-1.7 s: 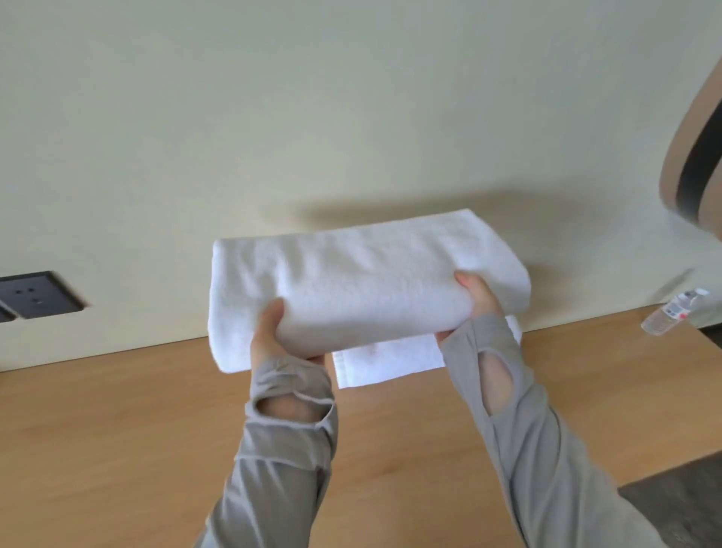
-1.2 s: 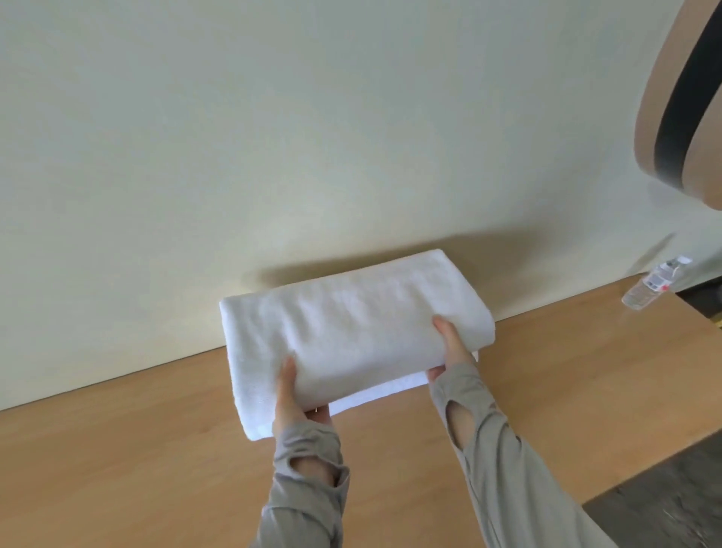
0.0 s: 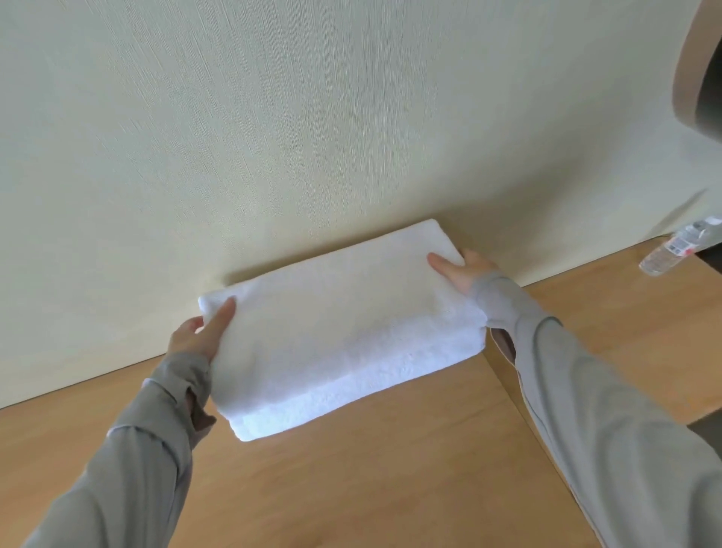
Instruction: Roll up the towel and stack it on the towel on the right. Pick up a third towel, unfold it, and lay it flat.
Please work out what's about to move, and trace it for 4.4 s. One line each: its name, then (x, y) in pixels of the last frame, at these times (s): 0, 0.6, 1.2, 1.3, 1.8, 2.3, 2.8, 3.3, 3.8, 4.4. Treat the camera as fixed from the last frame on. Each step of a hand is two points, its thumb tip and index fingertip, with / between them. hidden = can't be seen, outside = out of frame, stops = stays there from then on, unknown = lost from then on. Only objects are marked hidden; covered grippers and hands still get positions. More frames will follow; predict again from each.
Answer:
left hand: (229, 298)/(214, 319) (347, 303)/(333, 264) (274, 289)/(260, 256) (213, 272)/(197, 236) outside unknown
right hand: (429, 252)/(441, 261) (359, 285)/(355, 251) (366, 245)/(371, 214) (345, 223)/(348, 188) outside unknown

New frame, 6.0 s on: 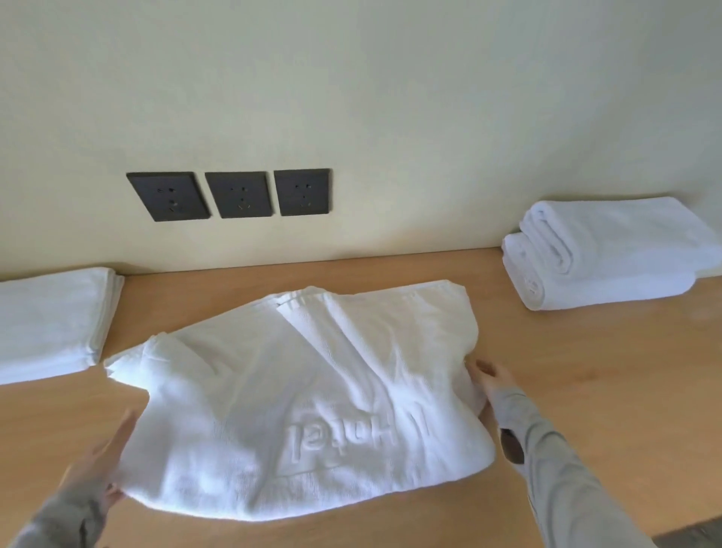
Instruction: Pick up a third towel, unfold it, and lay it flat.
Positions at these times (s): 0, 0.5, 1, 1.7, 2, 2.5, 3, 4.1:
white towel with embossed Hotel logo: hidden hidden hidden (347, 413) (332, 399) (317, 372) (301, 367) (328, 387)

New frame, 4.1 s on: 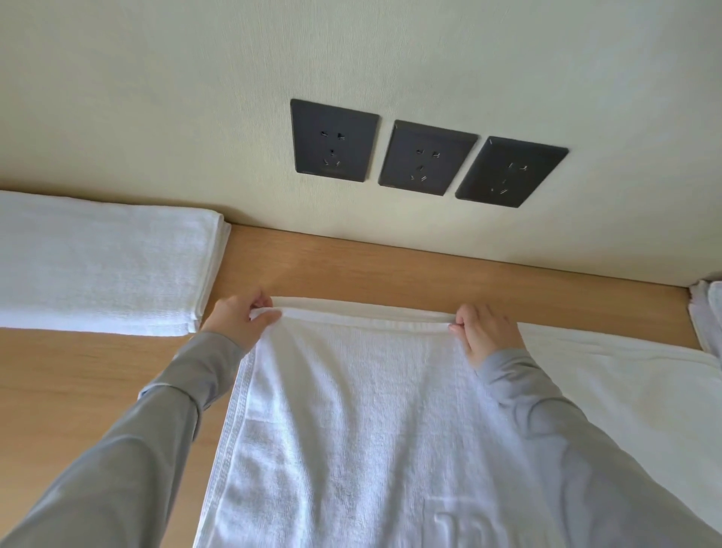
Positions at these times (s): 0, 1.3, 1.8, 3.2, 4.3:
white towel with embossed Hotel logo: (463, 435) (421, 411) (365, 413) (374, 445) (401, 455)
left hand: (276, 311)/(269, 313) (272, 299)/(261, 306) (245, 283)/(250, 289) (316, 322)/(311, 315) (307, 320)/(300, 318)
right hand: (455, 323)/(465, 328) (363, 293)/(357, 282) (274, 287)/(276, 287) (330, 308)/(328, 308) (309, 320)/(314, 305)

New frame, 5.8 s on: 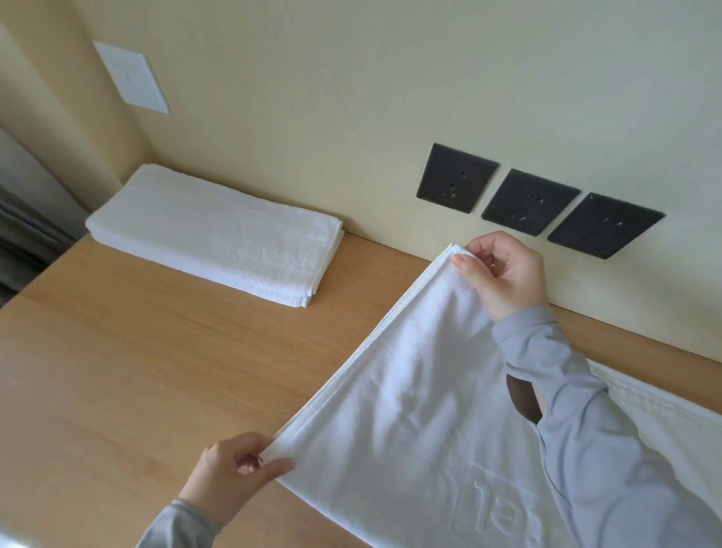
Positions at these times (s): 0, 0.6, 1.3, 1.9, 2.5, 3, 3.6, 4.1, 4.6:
white towel with embossed Hotel logo: (485, 429) outside hidden hidden hidden hidden outside (514, 490) (405, 472)
left hand: (296, 473)/(282, 463) outside/(393, 30) unknown

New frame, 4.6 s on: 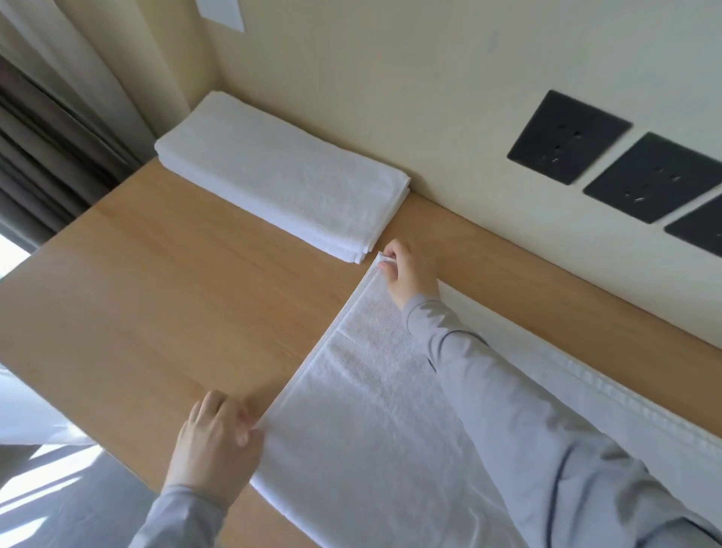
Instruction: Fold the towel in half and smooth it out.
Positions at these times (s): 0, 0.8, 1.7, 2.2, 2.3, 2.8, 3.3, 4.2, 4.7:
white towel with embossed Hotel logo: (446, 452) (477, 445) (453, 438) (440, 427) (443, 429) (497, 454) (524, 471) stops
left hand: (243, 426)/(246, 431) (374, 398)/(354, 345) (282, 395)/(279, 390) (273, 395)/(279, 401) (273, 395)/(280, 398) (278, 395)/(276, 399) (398, 397)/(388, 357) (413, 400)/(395, 350) outside/(608, 474)
right hand: (386, 260)/(388, 259) (418, 297)/(423, 262) (387, 266)/(389, 244) (375, 254)/(380, 252) (378, 253)/(384, 245) (439, 293)/(442, 262) (457, 432)/(451, 385) (631, 421)/(641, 384) outside

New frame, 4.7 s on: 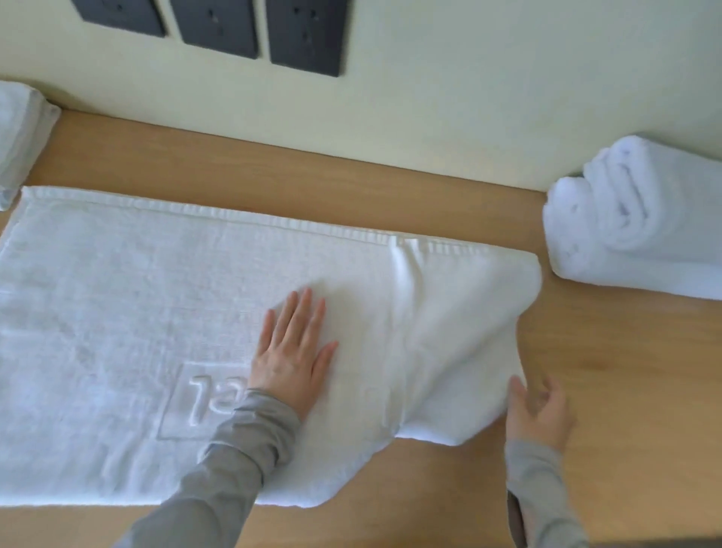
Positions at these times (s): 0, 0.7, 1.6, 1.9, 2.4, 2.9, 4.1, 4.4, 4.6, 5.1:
white towel with embossed Hotel logo: (254, 339) (312, 357) (302, 352) (302, 352) (302, 352) (302, 352) (388, 319) (386, 324) (380, 329) (376, 331)
left hand: (331, 335)/(316, 299) (336, 337)/(321, 300) (248, 316)/(232, 278) (246, 322)/(228, 283) (321, 311)/(306, 275) (350, 261)/(336, 242) (394, 224)/(377, 233) (386, 234)/(376, 235) (385, 234)/(375, 235) (403, 239)/(384, 230)
right hand: (508, 376)/(533, 376) (539, 427)/(551, 424) (258, 407)/(268, 360) (492, 405)/(512, 373) (348, 360)/(337, 320) (482, 253)/(481, 240) (492, 248)/(494, 251) (505, 248)/(506, 241) (431, 306)/(422, 278) (499, 262)/(521, 235)

